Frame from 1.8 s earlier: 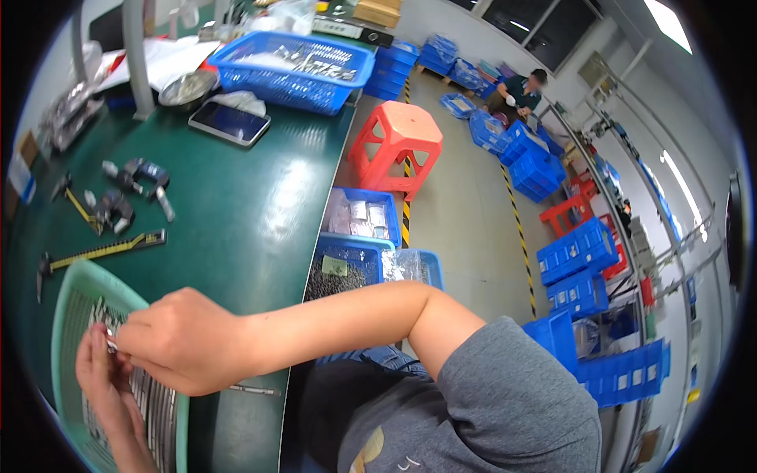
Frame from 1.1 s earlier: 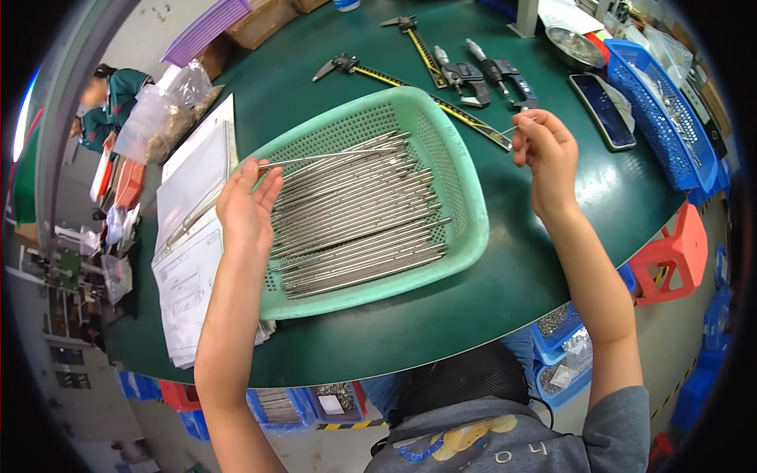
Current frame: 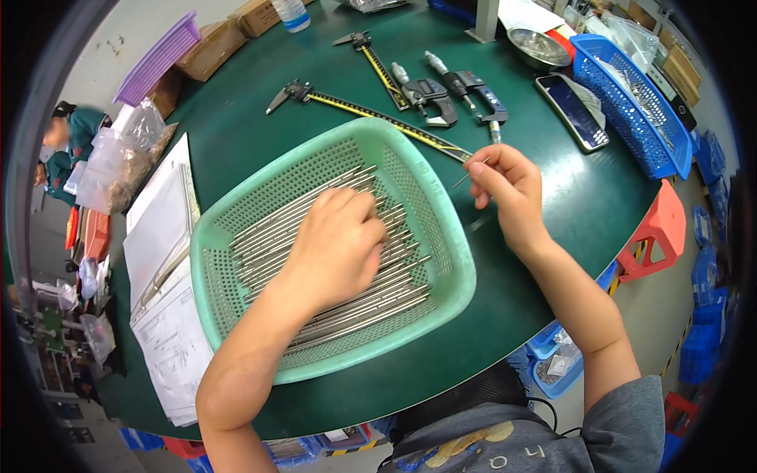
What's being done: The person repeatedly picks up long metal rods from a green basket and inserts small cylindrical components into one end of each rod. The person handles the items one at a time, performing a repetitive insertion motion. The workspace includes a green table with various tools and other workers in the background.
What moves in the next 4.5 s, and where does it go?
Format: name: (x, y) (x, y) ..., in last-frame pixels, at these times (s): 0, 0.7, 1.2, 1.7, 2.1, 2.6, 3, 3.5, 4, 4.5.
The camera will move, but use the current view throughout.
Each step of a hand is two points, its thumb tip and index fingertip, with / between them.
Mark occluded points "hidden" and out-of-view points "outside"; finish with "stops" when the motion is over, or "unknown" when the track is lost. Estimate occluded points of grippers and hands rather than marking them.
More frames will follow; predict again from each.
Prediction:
long steel rod: hidden hidden hidden hidden (391, 229) (421, 254) stops
small thin metal pin: (462, 179) (469, 177) (465, 177) (460, 184) (466, 216) (473, 266) (477, 313) (482, 315) (502, 332) (499, 326)
left hand: (372, 244)/(378, 240) (335, 217)/(336, 201) (354, 235)/(355, 221) (301, 215)/(298, 205) (317, 156)/(333, 155) (362, 182)/(370, 189) (365, 177)/(374, 182) (371, 180)/(378, 196) stops
right hand: (473, 166)/(471, 168) (480, 161)/(478, 162) (476, 168)/(474, 168) (469, 174)/(470, 174) (472, 165)/(469, 164) (519, 254)/(512, 244) (495, 305)/(493, 302) (496, 312)/(493, 312) (516, 325)/(514, 325) (515, 323)/(511, 322)

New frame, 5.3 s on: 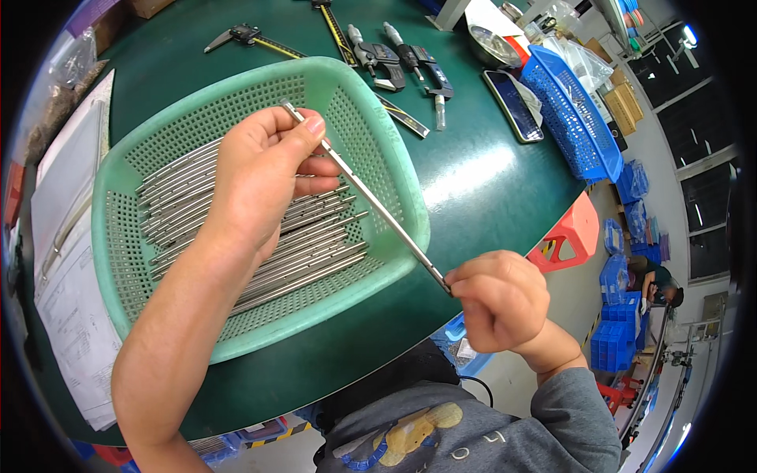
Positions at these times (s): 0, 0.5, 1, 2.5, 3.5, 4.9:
long steel rod: (371, 197) (371, 194) (374, 193) (402, 202) (405, 196) (414, 211)
small thin metal pin: hidden hidden (366, 171) hidden hidden (393, 155)
left hand: (322, 114)/(325, 131) (321, 115)/(326, 127) (330, 114)/(330, 130) (359, 130)/(357, 139) (381, 155)/(378, 147) (391, 173)/(389, 160)
right hand: (467, 285)/(463, 283) (442, 188)/(435, 186) (384, 155)/(382, 153) (391, 141)/(384, 146) (424, 142)/(411, 144) (419, 146)/(420, 139)

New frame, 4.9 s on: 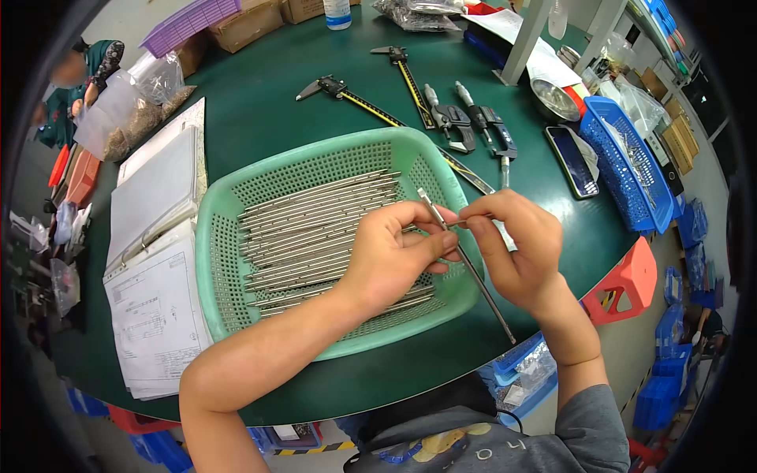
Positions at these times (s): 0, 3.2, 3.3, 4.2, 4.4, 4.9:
left hand: (454, 235)/(454, 223) (424, 255)/(424, 233) (417, 267)/(415, 246) (403, 279)/(395, 265) stops

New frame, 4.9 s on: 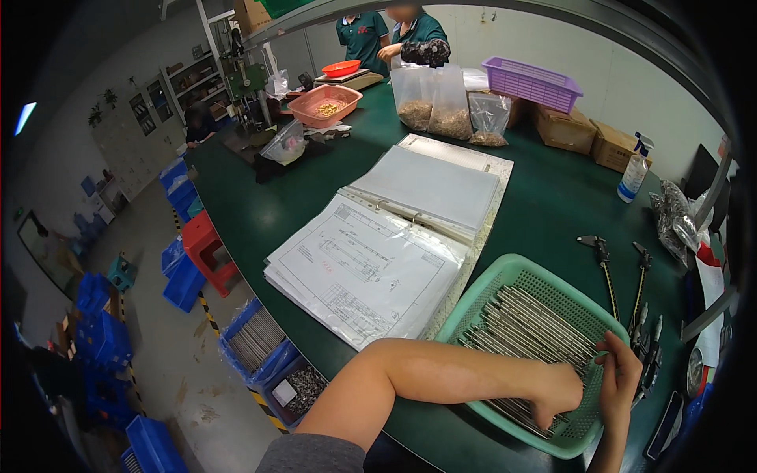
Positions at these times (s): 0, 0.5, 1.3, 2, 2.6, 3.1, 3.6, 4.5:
long steel rod: hidden hidden hidden (589, 375) (592, 376) (603, 390) (587, 422) (576, 438)
left hand: (539, 418)/(544, 405) (556, 406)/(559, 400) (569, 402)/(567, 398) (630, 335)/(628, 334) (623, 350)/(625, 347) (617, 315)/(618, 327) (611, 374)/(601, 388) (601, 404)/(592, 412)
right hand: (612, 355)/(610, 334) (612, 354)/(611, 332) (606, 356)/(604, 342) (607, 362)/(604, 353) (606, 362)/(605, 353) (602, 361)/(602, 347) stops

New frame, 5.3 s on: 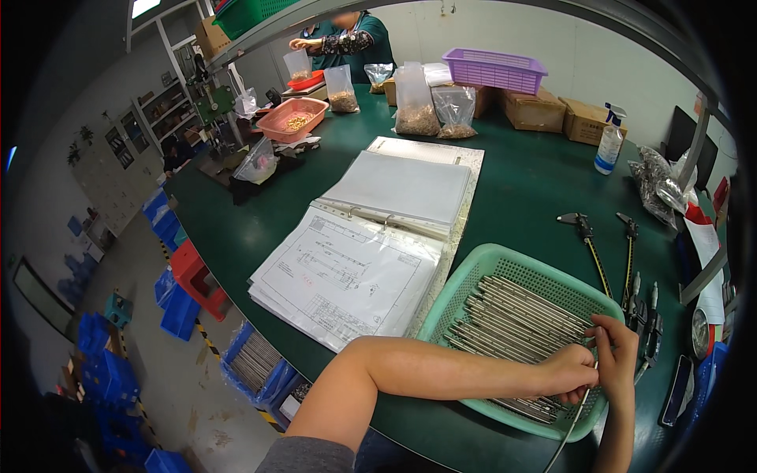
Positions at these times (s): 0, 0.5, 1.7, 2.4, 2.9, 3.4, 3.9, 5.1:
long steel rod: (576, 419) (575, 417) hidden (575, 418) (574, 418) (576, 418) (585, 402) (583, 408)

